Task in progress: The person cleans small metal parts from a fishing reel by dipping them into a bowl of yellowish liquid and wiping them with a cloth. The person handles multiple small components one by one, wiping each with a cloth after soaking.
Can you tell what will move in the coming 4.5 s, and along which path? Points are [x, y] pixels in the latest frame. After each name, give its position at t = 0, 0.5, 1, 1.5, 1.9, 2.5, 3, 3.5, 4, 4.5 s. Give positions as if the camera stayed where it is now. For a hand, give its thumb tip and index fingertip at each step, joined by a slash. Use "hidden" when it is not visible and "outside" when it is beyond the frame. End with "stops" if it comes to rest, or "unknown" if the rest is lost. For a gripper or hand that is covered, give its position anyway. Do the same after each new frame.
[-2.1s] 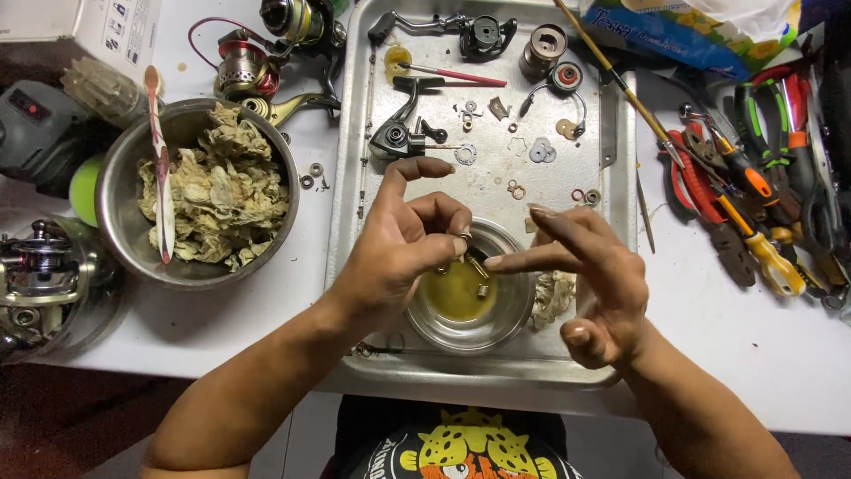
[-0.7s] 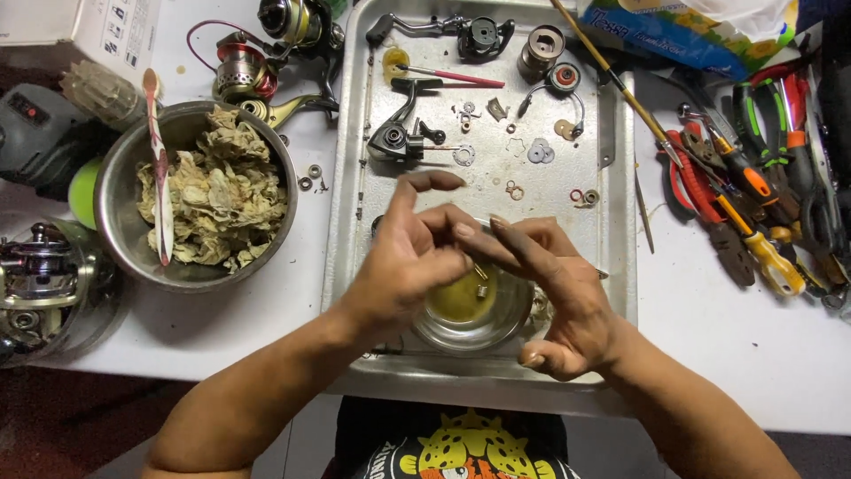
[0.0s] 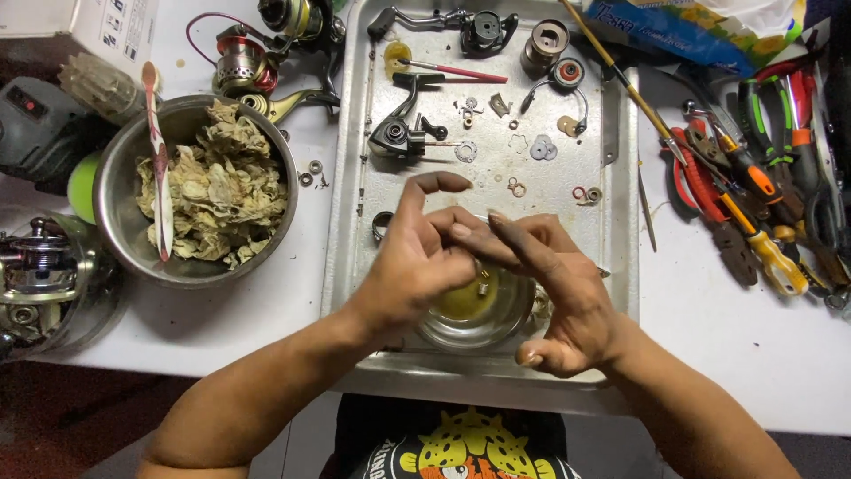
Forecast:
small metal ball bearing: hidden hidden [468, 235] [463, 236] [450, 228] [454, 228] [452, 227] [450, 226] [449, 225] hidden
left hand: [470, 266]/[467, 189] [466, 259]/[461, 184] [457, 246]/[447, 178] [453, 246]/[446, 178] [440, 237]/[424, 168] [446, 237]/[430, 168] [460, 258]/[456, 184] [459, 251]/[448, 177] [442, 234]/[423, 165] [456, 251]/[454, 180]
right hand: [519, 361]/[499, 220] [525, 359]/[508, 220] [551, 332]/[546, 198] [558, 331]/[529, 206] [581, 330]/[546, 203] [579, 333]/[536, 202] [518, 352]/[504, 204] [518, 354]/[497, 209] [577, 335]/[541, 196] [538, 337]/[517, 204]

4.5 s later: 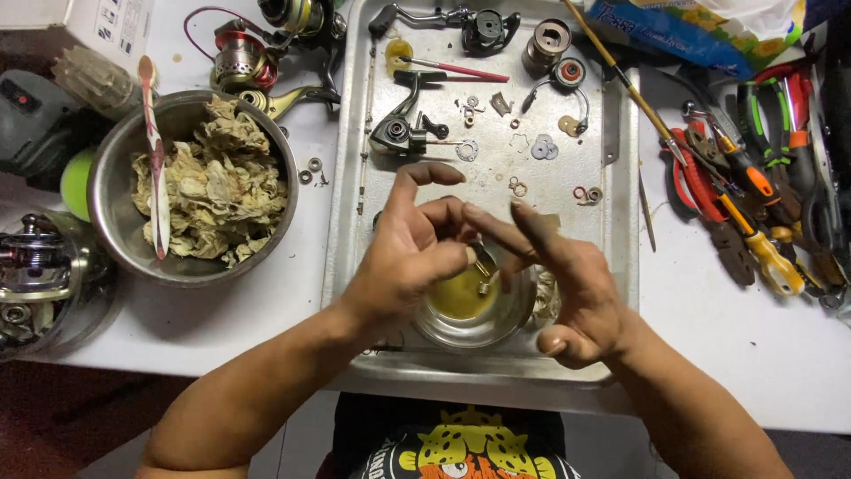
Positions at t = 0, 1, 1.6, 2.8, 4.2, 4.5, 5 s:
left hand: [461, 254]/[459, 183] [456, 253]/[451, 181] [453, 243]/[442, 175] [441, 232]/[427, 167] [446, 210]/[437, 189] [448, 213]/[440, 201] [450, 213]/[441, 199]
right hand: [544, 341]/[524, 208] [541, 345]/[514, 213] [589, 319]/[543, 180] [615, 311]/[543, 191] [466, 282]/[487, 291] [462, 288]/[477, 293] [465, 280]/[475, 286]

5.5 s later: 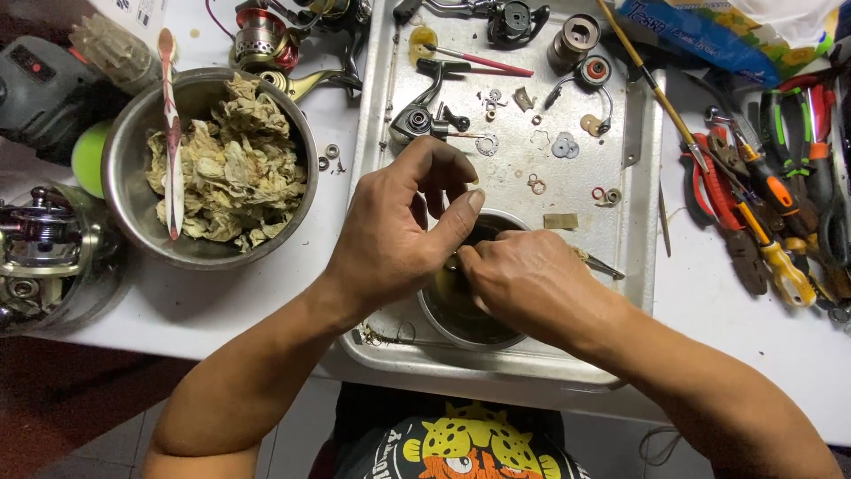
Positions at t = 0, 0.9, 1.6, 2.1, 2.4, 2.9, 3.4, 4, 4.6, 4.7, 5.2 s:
small metal ball bearing: hidden [471, 270] hidden hidden hidden [504, 248] [490, 238] stops
left hand: [480, 198]/[471, 187] [479, 197]/[469, 183] [478, 198]/[466, 186] [474, 196]/[465, 181] [475, 197]/[463, 182] [499, 257]/[503, 205] [487, 252]/[491, 189] [473, 248]/[489, 180] [474, 249]/[486, 176] [487, 263]/[502, 196] [482, 253]/[490, 183]
right hand: [470, 275]/[490, 279] [482, 269]/[500, 277] [479, 271]/[496, 277] [486, 267]/[505, 278] [486, 268]/[500, 274] [504, 261]/[511, 240] [503, 274]/[501, 223] [533, 320]/[556, 226] [552, 345]/[554, 208] [531, 352]/[535, 217] [604, 319]/[579, 200]

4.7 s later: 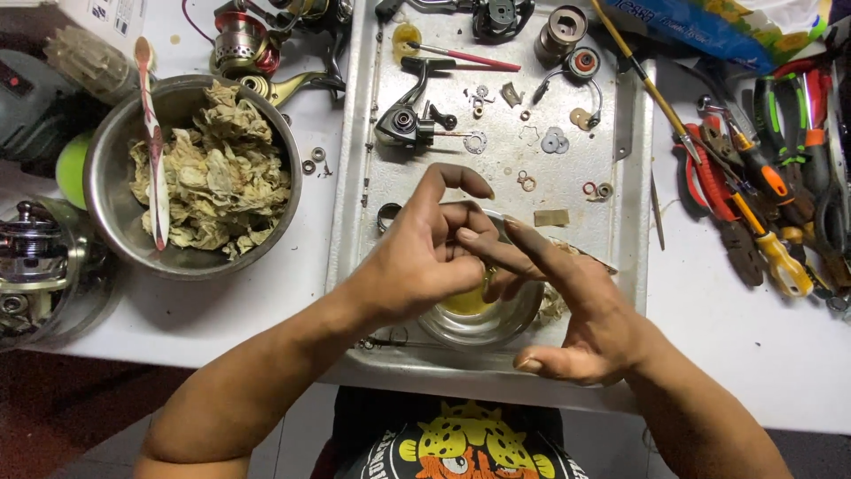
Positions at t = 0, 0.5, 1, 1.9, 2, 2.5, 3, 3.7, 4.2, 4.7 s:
left hand: [472, 269]/[486, 200] [466, 259]/[473, 188] [471, 265]/[481, 195] [471, 262]/[477, 196] [472, 260]/[481, 193] [468, 258]/[475, 193] [466, 258]/[475, 191] [461, 249]/[466, 184] [471, 259]/[481, 196] [459, 242]/[462, 177]
right hand: [516, 359]/[517, 223] [586, 327]/[561, 204] [550, 342]/[521, 216] [586, 324]/[542, 204] [558, 343]/[515, 225] [627, 317]/[552, 208] [563, 367]/[527, 216] [613, 341]/[544, 214] [553, 369]/[513, 235] [623, 327]/[574, 188]

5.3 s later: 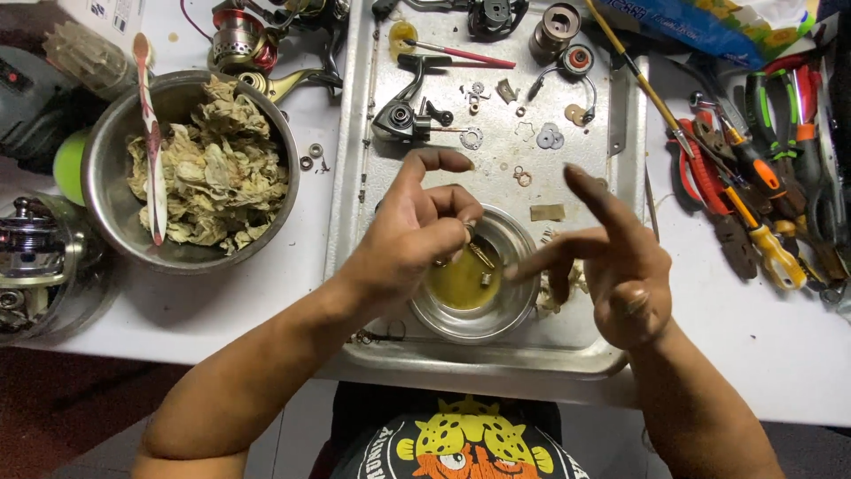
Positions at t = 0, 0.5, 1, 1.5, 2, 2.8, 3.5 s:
small metal ball bearing: [471, 224] [476, 226] [482, 228] [504, 224] [489, 232] [478, 216] [469, 202]
left hand: [459, 235]/[464, 172] [472, 248]/[482, 185] [477, 240]/[478, 175] [494, 226]/[498, 164] [484, 234]/[486, 173] [480, 238]/[482, 174] [461, 207]/[453, 148]
right hand: [631, 295]/[574, 170] [561, 308]/[520, 196] [613, 270]/[567, 161] [597, 260]/[559, 144] [605, 292]/[556, 176] [562, 314]/[535, 177] [625, 277]/[569, 159]

